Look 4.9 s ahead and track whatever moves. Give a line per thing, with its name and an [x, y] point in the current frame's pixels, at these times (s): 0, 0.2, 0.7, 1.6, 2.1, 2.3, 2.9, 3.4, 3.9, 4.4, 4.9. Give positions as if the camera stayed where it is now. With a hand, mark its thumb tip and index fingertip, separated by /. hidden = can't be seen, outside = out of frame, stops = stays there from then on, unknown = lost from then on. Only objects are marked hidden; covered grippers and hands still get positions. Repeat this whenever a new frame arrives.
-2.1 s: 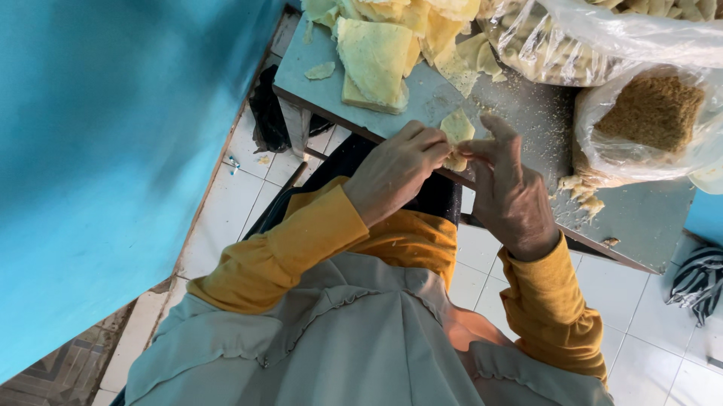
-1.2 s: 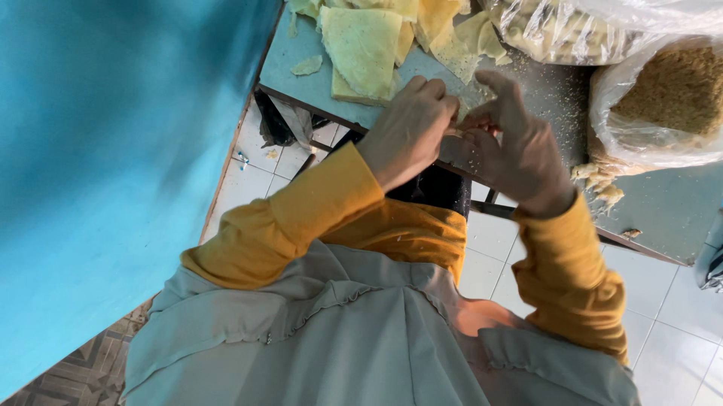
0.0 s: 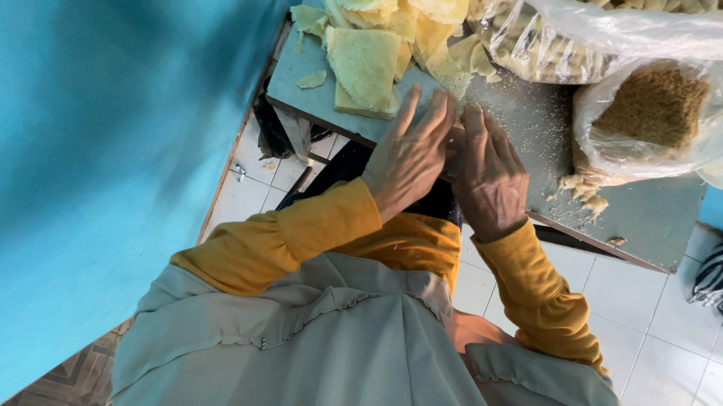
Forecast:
thin yellow pastry wrapper: [456, 126] [460, 111] hidden hidden hidden hidden hidden hidden hidden hidden hidden
thin yellow pastry wrapper: hidden hidden hidden [350, 70] [372, 64] [386, 71] [437, 140] [452, 152] [450, 151] stops
left hand: [436, 155]/[423, 132] [456, 122]/[444, 86] [327, 63]/[339, 31] [318, 72]/[325, 49] [338, 65]/[343, 37] [393, 76]/[366, 43] [402, 129]/[396, 96] [425, 166]/[424, 159] [423, 164]/[431, 154] [418, 163]/[424, 155] [416, 168]/[421, 158]
right hand: [458, 136]/[475, 100] [475, 146]/[475, 93] [599, 47]/[607, 6] [371, 65]/[372, 16] [400, 50]/[413, 15] [412, 51]/[426, 16] [462, 143]/[463, 114] [617, 232]/[603, 194] [599, 234]/[571, 204] [593, 230]/[578, 211] [485, 146]/[453, 125]

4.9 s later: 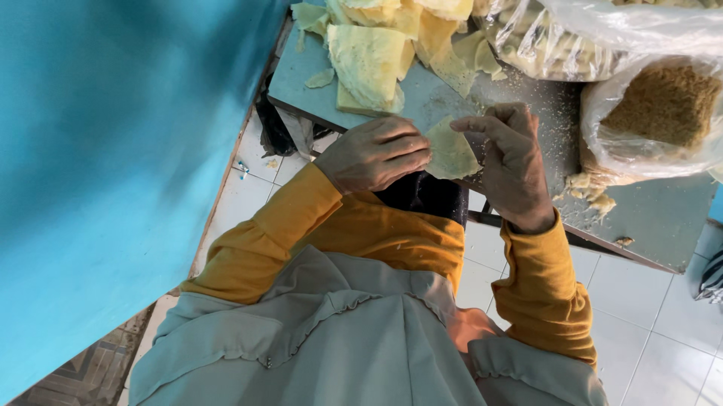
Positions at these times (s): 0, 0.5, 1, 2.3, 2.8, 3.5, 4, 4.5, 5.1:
thin yellow pastry wrapper: [450, 151] [448, 151] [448, 150] [448, 151] [446, 144] [447, 147] [445, 144] [445, 140] [451, 136]
left hand: [419, 169]/[424, 159] [417, 168]/[425, 157] [417, 165]/[427, 154] [417, 165]/[425, 157] [420, 166]/[422, 158] [414, 163]/[425, 158] [423, 175]/[435, 161] [433, 153]/[426, 131] [432, 149]/[438, 135]
right hand: [490, 145]/[457, 124] [478, 143]/[464, 118] [469, 158]/[453, 135] [645, 87]/[660, 79] [438, 157]/[451, 141] [457, 177]/[465, 171] [452, 182]/[471, 148] [453, 159]/[476, 102] [459, 144]/[475, 100]

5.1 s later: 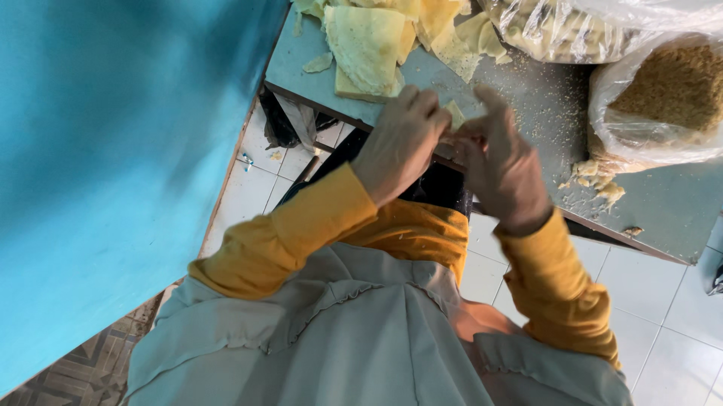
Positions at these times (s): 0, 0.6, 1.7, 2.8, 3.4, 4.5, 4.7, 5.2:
thin yellow pastry wrapper: hidden hidden hidden [354, 42] [354, 42] [431, 126] [453, 128] [454, 128]
left hand: [433, 136]/[440, 121] [433, 129]/[440, 114] [445, 155]/[427, 119] [317, 58]/[324, 25] [319, 55]/[325, 28] [419, 156]/[424, 120] [426, 160]/[431, 142] [425, 155]/[428, 140]
right hand: [460, 130]/[477, 83] [467, 127]/[481, 79] [459, 151]/[465, 108] [367, 49]/[370, 5] [379, 48]/outside [463, 134]/[453, 98] [506, 151]/[508, 122] [613, 225]/[584, 184]

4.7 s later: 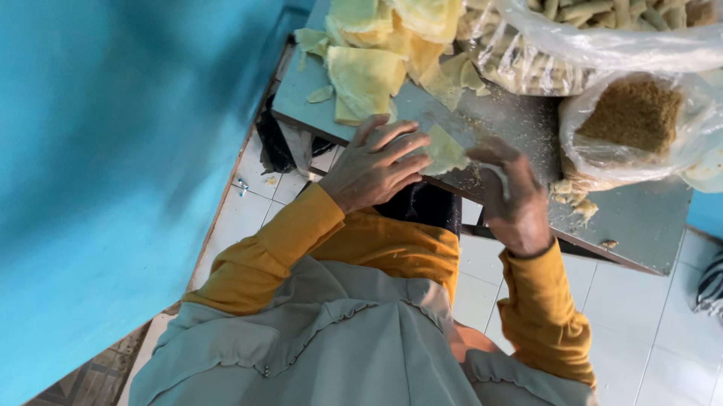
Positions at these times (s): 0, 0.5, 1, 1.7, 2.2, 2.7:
right hand: [490, 170]/[490, 145] [590, 238]/[562, 201] [569, 211]/[535, 183] [463, 141]/[446, 114] [465, 142]/[430, 129] [452, 186]/[431, 170]

